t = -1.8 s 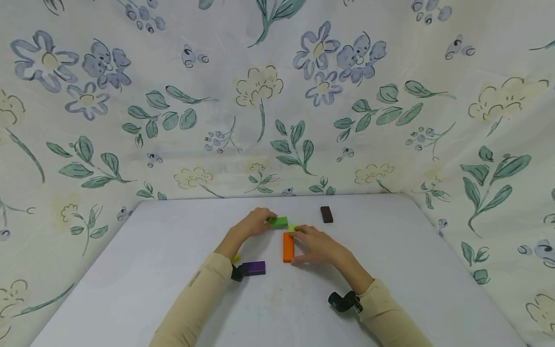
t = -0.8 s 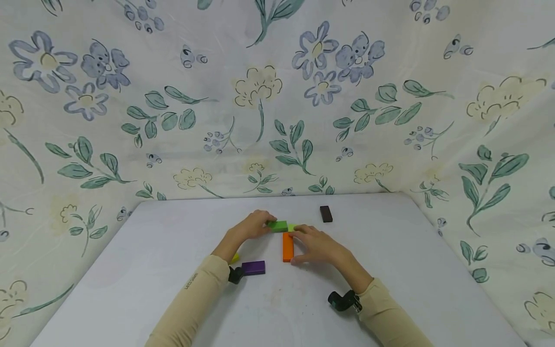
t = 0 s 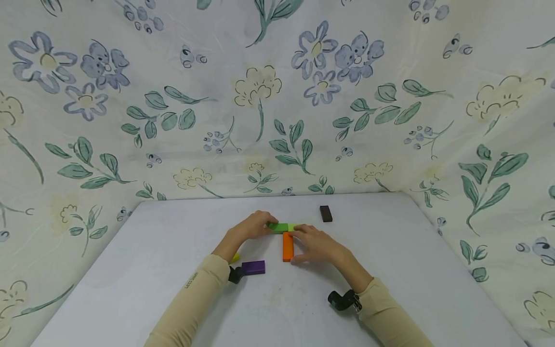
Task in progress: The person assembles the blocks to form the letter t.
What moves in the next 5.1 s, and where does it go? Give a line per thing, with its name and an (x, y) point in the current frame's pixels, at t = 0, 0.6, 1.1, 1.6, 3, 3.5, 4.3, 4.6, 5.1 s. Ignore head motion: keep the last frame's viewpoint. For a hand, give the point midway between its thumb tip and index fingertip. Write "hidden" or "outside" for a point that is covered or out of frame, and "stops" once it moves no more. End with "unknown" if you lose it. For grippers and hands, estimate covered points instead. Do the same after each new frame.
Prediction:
left hand: (267, 228) (266, 229) (266, 229) (266, 229) (278, 235) (282, 243) stops

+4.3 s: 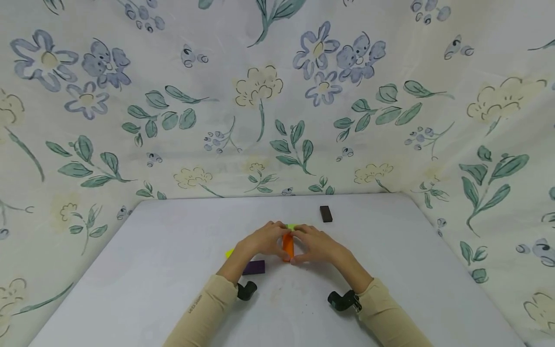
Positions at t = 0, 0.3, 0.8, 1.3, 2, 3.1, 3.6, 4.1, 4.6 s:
right hand: (282, 248) (282, 247) (282, 247) (282, 247) (282, 247) (282, 246) (292, 235) (302, 229) (312, 220)

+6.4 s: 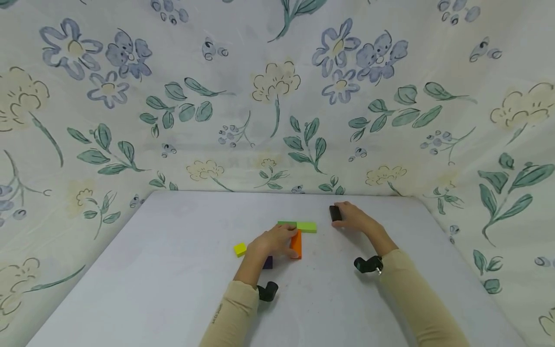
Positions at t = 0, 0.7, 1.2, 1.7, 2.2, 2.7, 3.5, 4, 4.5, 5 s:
dark brown block: (336, 213) (336, 212) (335, 212) (335, 211) (335, 210) (333, 210) (334, 209) (332, 207) (329, 207) (324, 209)
right hand: (326, 214) (325, 213) (326, 213) (326, 213) (324, 211) (322, 211) (321, 210) (319, 209) (316, 210) (311, 211)

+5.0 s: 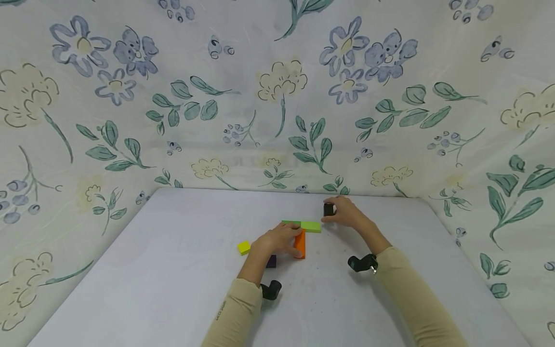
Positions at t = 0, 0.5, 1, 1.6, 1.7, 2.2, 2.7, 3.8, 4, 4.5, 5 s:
dark brown block: (329, 209) (321, 212) (316, 212) (309, 212) (308, 211) (304, 210) (302, 211) stops
right hand: (315, 211) (308, 214) (302, 215) (295, 213) (295, 213) (290, 212) (287, 213) (292, 212) stops

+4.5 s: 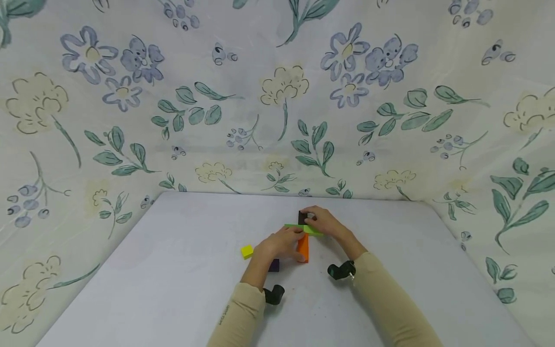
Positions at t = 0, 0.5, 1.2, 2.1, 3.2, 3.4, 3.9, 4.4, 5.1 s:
left hand: (297, 247) (297, 246) (298, 246) (298, 246) (297, 246) (297, 246) (294, 240) (264, 237) (245, 249)
right hand: (295, 216) (295, 217) (298, 221) (297, 229) (295, 233) stops

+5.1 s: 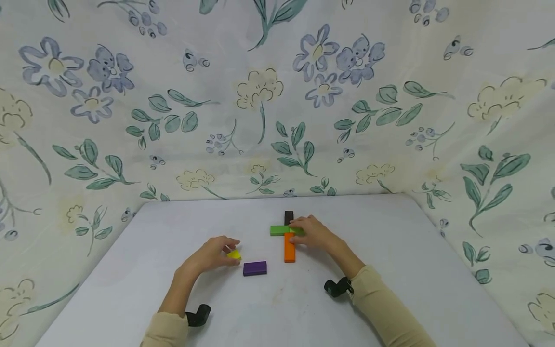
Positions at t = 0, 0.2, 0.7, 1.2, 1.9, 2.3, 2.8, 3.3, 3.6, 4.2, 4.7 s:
yellow block: (234, 255) (234, 255) (234, 255) (233, 254) (233, 253) (234, 251) (242, 252) (252, 255) (258, 257) (274, 262) (283, 266)
left hand: (230, 254) (230, 256) (229, 256) (227, 256) (226, 256) (228, 253) (236, 254) (247, 257) (253, 260) (269, 264) (278, 269)

